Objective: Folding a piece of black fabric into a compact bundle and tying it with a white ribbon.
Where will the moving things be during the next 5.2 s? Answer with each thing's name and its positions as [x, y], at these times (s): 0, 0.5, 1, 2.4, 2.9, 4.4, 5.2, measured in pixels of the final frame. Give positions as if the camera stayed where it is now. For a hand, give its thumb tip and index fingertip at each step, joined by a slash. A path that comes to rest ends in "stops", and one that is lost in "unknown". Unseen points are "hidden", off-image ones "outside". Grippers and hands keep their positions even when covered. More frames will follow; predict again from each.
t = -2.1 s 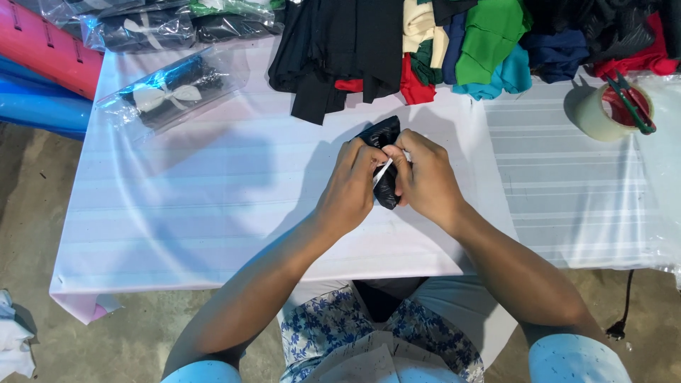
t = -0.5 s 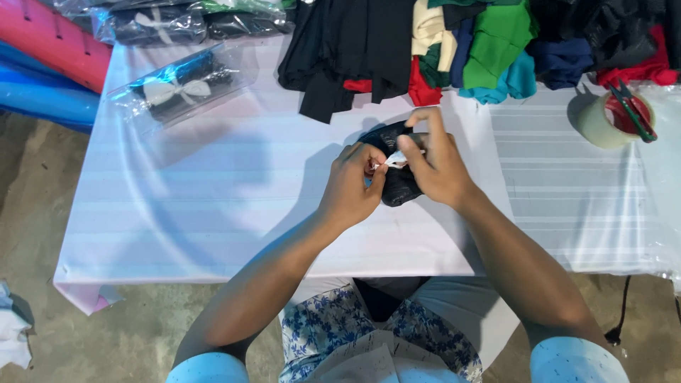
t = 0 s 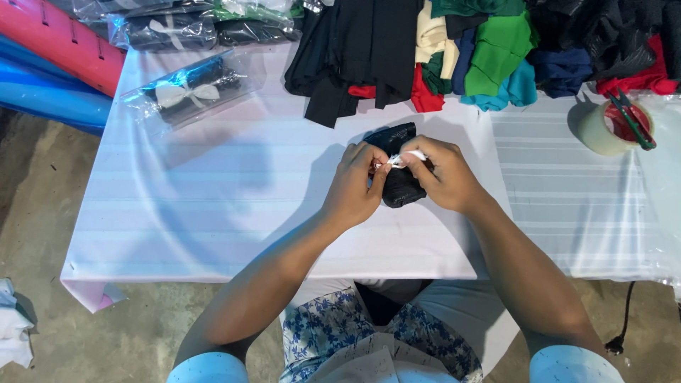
black fabric bundle: [396, 165] [399, 166] [396, 165] [397, 167] [396, 170] [398, 174] [392, 180]
white ribbon: [397, 161] [400, 158] [393, 163] [392, 168] [384, 175] [392, 164] [392, 170]
right hand: [405, 154]/[402, 162] [418, 146]/[416, 171] [402, 169]/[396, 161] [406, 162]/[411, 166] [399, 163]/[404, 182] [400, 158]/[389, 157] [386, 181]/[398, 152]

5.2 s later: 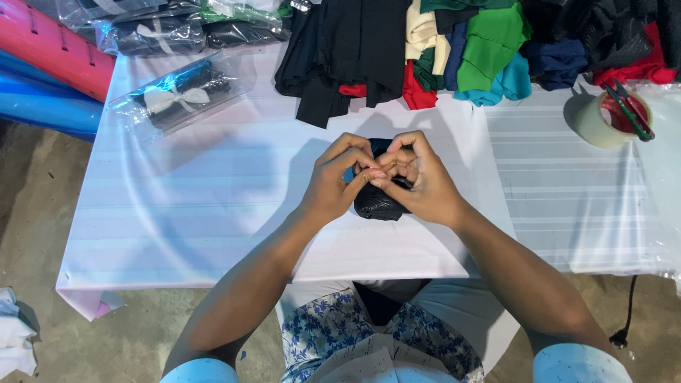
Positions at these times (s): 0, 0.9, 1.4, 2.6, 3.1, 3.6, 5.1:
black fabric bundle: [381, 180] [379, 174] [377, 175] [381, 176] [379, 175] [380, 172] [379, 159]
white ribbon: [381, 170] [379, 168] [377, 167] [381, 173] [372, 170] [370, 168] [388, 158]
left hand: [380, 166]/[378, 170] [372, 160]/[373, 165] [373, 163]/[372, 169] [374, 161]/[372, 170] [368, 159]/[363, 169] [334, 157]/[354, 126] [370, 154]/[363, 157]
right hand: [375, 182]/[387, 151] [379, 156]/[378, 160] [379, 153]/[385, 150] [378, 188]/[381, 177] [380, 166]/[386, 171] [381, 205]/[401, 171] [412, 128]/[396, 138]

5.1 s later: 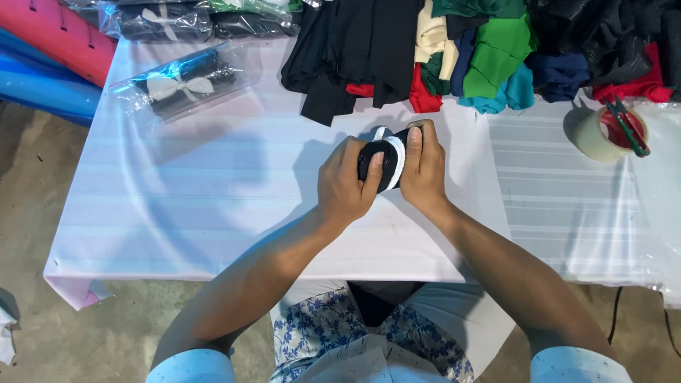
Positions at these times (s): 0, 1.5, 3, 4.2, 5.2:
black fabric bundle: [387, 160] [384, 180] [392, 159] [396, 159] [388, 171]
white ribbon: [397, 159] [393, 178] [386, 160] [399, 157] [390, 177]
left hand: [381, 154]/[372, 157] [363, 169]/[384, 157] [381, 190]/[384, 123] [387, 184]/[384, 147] [381, 155]/[379, 127]
right hand: [422, 130]/[405, 140] [408, 133]/[392, 149] [417, 137]/[406, 121] [415, 126]/[410, 122] [422, 131]/[411, 115]

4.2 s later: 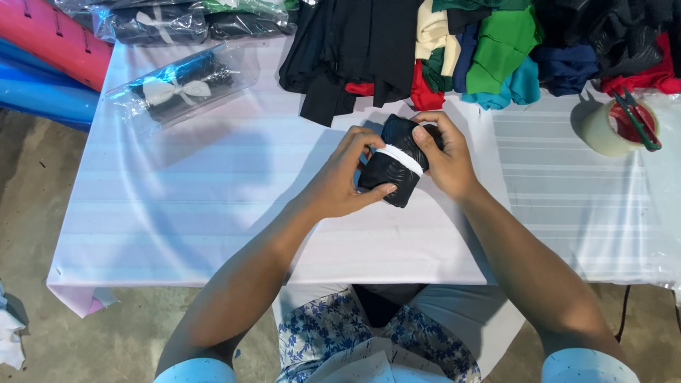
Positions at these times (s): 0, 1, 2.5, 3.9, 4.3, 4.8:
black fabric bundle: [398, 161] [390, 173] [383, 156] [397, 152] [390, 151] [396, 161]
white ribbon: [401, 159] [392, 180] [386, 160] [395, 139] [385, 147] [400, 163]
left hand: [389, 187]/[385, 149] [382, 158]/[379, 128] [374, 142]/[358, 139] [400, 189]/[388, 122] [381, 151]/[384, 125] [384, 159]/[385, 124]
right hand: [417, 126]/[412, 121] [424, 131]/[412, 115] [386, 160]/[400, 159] [408, 142]/[418, 125] [387, 173]/[407, 122] [419, 134]/[411, 136]

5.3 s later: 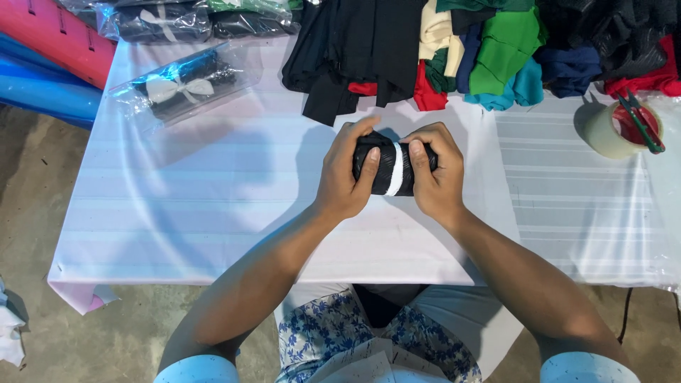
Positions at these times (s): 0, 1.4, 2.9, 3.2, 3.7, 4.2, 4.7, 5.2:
black fabric bundle: [395, 166] [390, 159] [388, 172] [388, 171] [388, 168] [386, 164] [393, 152] [381, 159]
white ribbon: [397, 168] [390, 159] [388, 171] [387, 172] [387, 168] [386, 165] [400, 152] [383, 160]
left hand: [371, 146]/[378, 120] [379, 159]/[384, 150] [372, 163]/[384, 137] [367, 167]/[381, 139] [367, 157]/[372, 151] [374, 176]/[366, 157] [370, 146]/[371, 138] [333, 131]/[356, 141]
right hand: [417, 136]/[403, 142] [403, 154]/[401, 141] [410, 162]/[406, 162] [411, 159]/[405, 160] [397, 187]/[400, 159] [393, 177]/[404, 161] [418, 125]/[406, 127] [413, 127]/[401, 123]

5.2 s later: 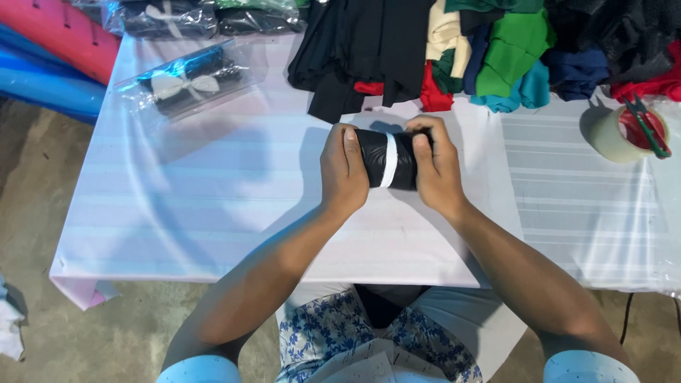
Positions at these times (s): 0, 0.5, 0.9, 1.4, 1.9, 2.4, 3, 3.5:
left hand: [340, 130]/[363, 141] [354, 120]/[365, 141] [387, 195]/[390, 128] [383, 191]/[379, 135] [379, 188]/[382, 129] [379, 188]/[380, 131] [381, 192]/[386, 131] [381, 192]/[380, 130]
right hand: [421, 128]/[408, 124] [411, 131]/[396, 135] [410, 134]/[399, 131] [386, 191]/[388, 134] [391, 188]/[396, 133] [392, 185]/[398, 128] [393, 191]/[392, 130] [386, 202]/[393, 134]

